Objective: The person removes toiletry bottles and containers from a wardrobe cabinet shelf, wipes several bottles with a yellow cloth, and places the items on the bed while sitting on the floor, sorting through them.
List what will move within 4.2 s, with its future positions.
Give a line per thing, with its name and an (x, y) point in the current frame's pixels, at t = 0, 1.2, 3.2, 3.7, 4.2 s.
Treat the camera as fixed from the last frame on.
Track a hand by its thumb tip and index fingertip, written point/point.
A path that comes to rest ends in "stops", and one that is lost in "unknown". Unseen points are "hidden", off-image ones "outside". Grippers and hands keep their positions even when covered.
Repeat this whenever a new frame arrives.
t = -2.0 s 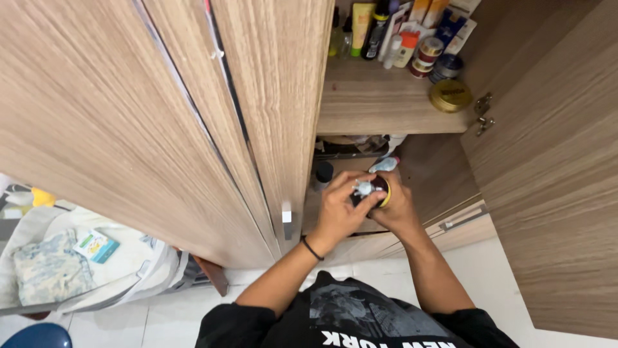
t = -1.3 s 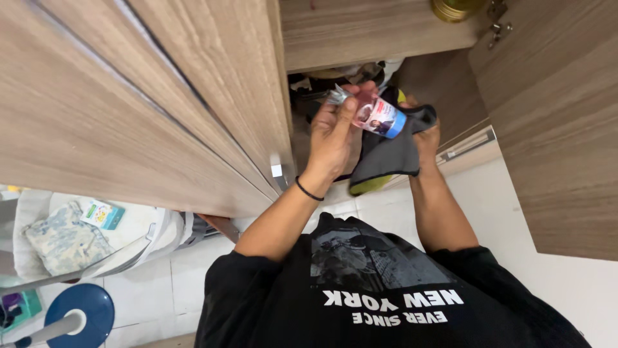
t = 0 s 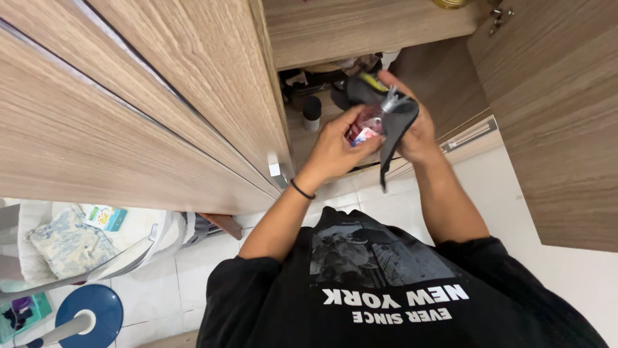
yellow and grey cloth: (394, 116) (385, 116) (359, 130) stops
left hand: (380, 144)/(372, 119) (370, 135)/(356, 97) (343, 167)/(341, 147) (347, 172)/(344, 153) (342, 166)/(338, 148)
right hand: (401, 124)/(391, 81) (390, 109)/(402, 83) unknown

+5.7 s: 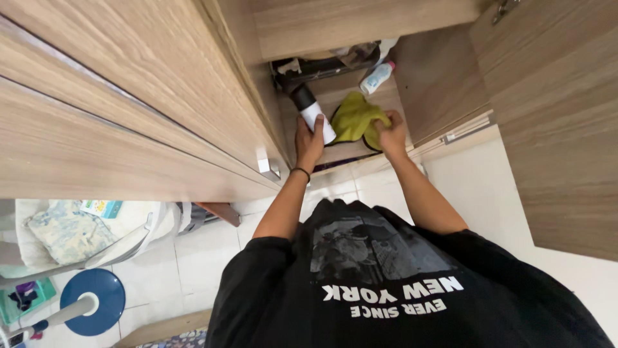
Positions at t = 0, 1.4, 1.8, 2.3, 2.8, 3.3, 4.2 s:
yellow and grey cloth: (359, 120) (375, 129) (376, 129) (377, 110) (357, 139) (364, 122) (375, 123)
white deodorant can with black cap: (314, 114) (369, 109) (363, 103) (365, 97) (365, 95) (364, 96) (373, 89)
left hand: (320, 116)/(311, 113) (352, 120)/(360, 92) (365, 141)/(348, 82) (366, 139)/(342, 83) (363, 140)/(343, 87) (356, 135)/(341, 85) (365, 142)/(351, 86)
right hand: (376, 120)/(379, 117) (373, 121)/(371, 113) (380, 106)/(376, 96) (374, 115)/(369, 103) (358, 138)/(346, 132) (364, 123)/(357, 115) (378, 111)/(374, 98)

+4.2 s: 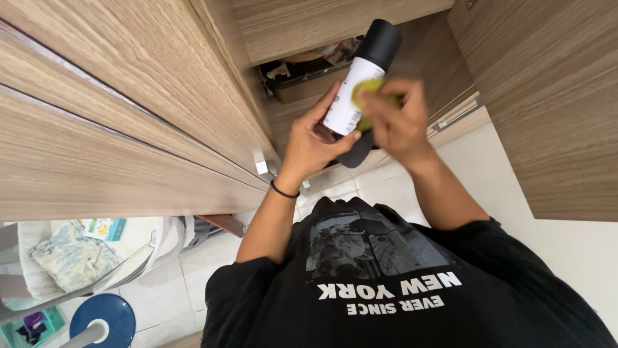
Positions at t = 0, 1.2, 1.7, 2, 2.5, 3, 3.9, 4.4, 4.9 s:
yellow and grey cloth: (366, 111) (380, 100) (383, 103) (388, 90) (369, 103) (366, 120) (396, 98) (371, 102) (368, 116)
white deodorant can with black cap: (360, 80) (372, 75) (364, 77) (364, 83) (367, 74) (375, 82) (367, 132) (344, 117) (343, 108)
left hand: (358, 134)/(340, 82) (359, 119)/(339, 103) (362, 137)/(346, 76) (362, 135)/(343, 74) (362, 129)/(338, 73) (358, 132)/(344, 78) (383, 141)/(371, 104) (370, 112)/(356, 88) (369, 110)/(351, 90)
right hand: (368, 102)/(363, 90) (371, 106)/(381, 88) (381, 100)/(386, 87) (380, 86)/(381, 75) (357, 108)/(348, 98) (362, 116)/(353, 113) (406, 113)/(400, 84) (394, 109)/(388, 84) (378, 121)/(380, 101)

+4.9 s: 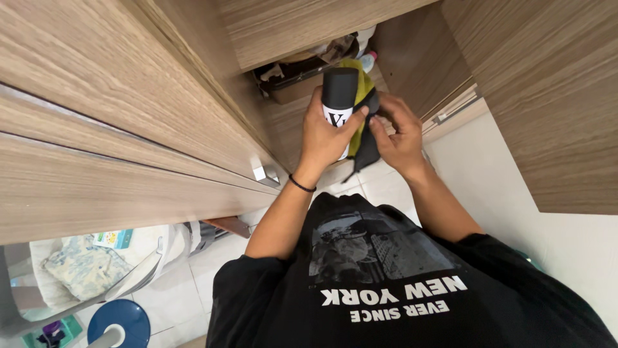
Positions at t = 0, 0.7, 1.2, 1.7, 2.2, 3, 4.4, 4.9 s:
yellow and grey cloth: (365, 114) (391, 125) (365, 125) (356, 121) (357, 93) (362, 114) (391, 100) (388, 98)
white deodorant can with black cap: (338, 108) (343, 117) (353, 136) (350, 132) (350, 128) (353, 133) (371, 121) (373, 128)
left hand: (365, 110)/(345, 90) (366, 130)/(340, 101) (365, 151)/(348, 110) (362, 144)/(330, 95) (362, 140)/(329, 91) (360, 144)/(334, 86) (381, 148)/(357, 111) (379, 146)/(365, 114)
right hand: (375, 119)/(376, 99) (410, 88)/(388, 83) (365, 108)/(370, 92) (364, 109)/(355, 107) (372, 124)/(366, 98) (369, 121)/(370, 94) (392, 102)/(401, 73) (422, 79)/(410, 75)

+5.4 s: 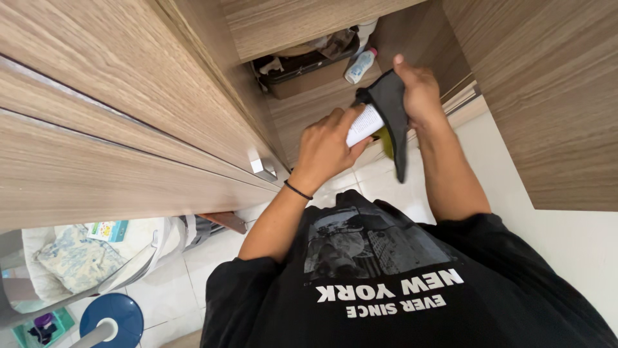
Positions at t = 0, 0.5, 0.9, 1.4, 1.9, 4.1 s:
yellow and grey cloth: (389, 108) (382, 112) (362, 97) (353, 138) (364, 111) (354, 118)
white deodorant can with black cap: (365, 124) (368, 128) (376, 114) (346, 146) (337, 101) outside
left hand: (370, 141)/(361, 107) (382, 139)/(366, 120) (385, 140)/(361, 115) (332, 129)/(368, 141) (345, 119)/(335, 103) (346, 156)/(338, 130)
right hand: (398, 58)/(392, 81) (403, 88)/(396, 65) (426, 93)/(390, 73) (400, 128)/(366, 99) (368, 80)/(367, 70) (290, 1)/outside

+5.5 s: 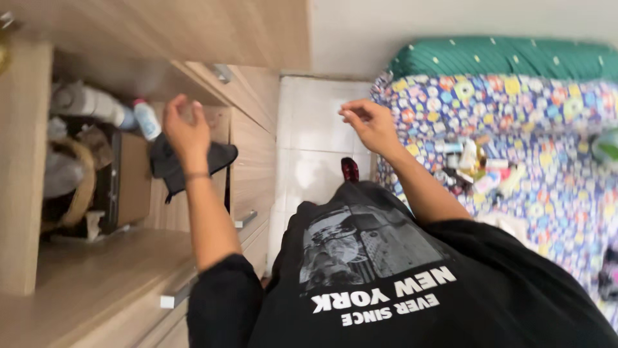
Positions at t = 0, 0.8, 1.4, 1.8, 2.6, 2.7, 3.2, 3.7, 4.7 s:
yellow and grey cloth: (183, 162) (183, 162) (183, 162) (261, 186) (170, 136) (150, 150) (175, 156) (162, 174) (174, 157)
white bottle with pink cap: (147, 119) (153, 114) (161, 139) (205, 169) (118, 174) (133, 173) (130, 194) (107, 192) (101, 199)
left hand: (200, 106)/(186, 99) (154, 121)/(144, 123) (178, 141)/(160, 146) (218, 165)/(201, 163) (142, 188)/(128, 169) (162, 184)/(117, 170) (183, 202)/(90, 199) (181, 205)/(87, 209) (170, 212)/(89, 222)
right hand: (349, 113)/(346, 108) (354, 118)/(352, 112) (298, 165)/(292, 156) (255, 178)/(244, 155) (175, 149)/(161, 137) (172, 190)/(147, 169) (169, 166)/(149, 173) (169, 180)/(146, 197) (163, 194)/(121, 139)

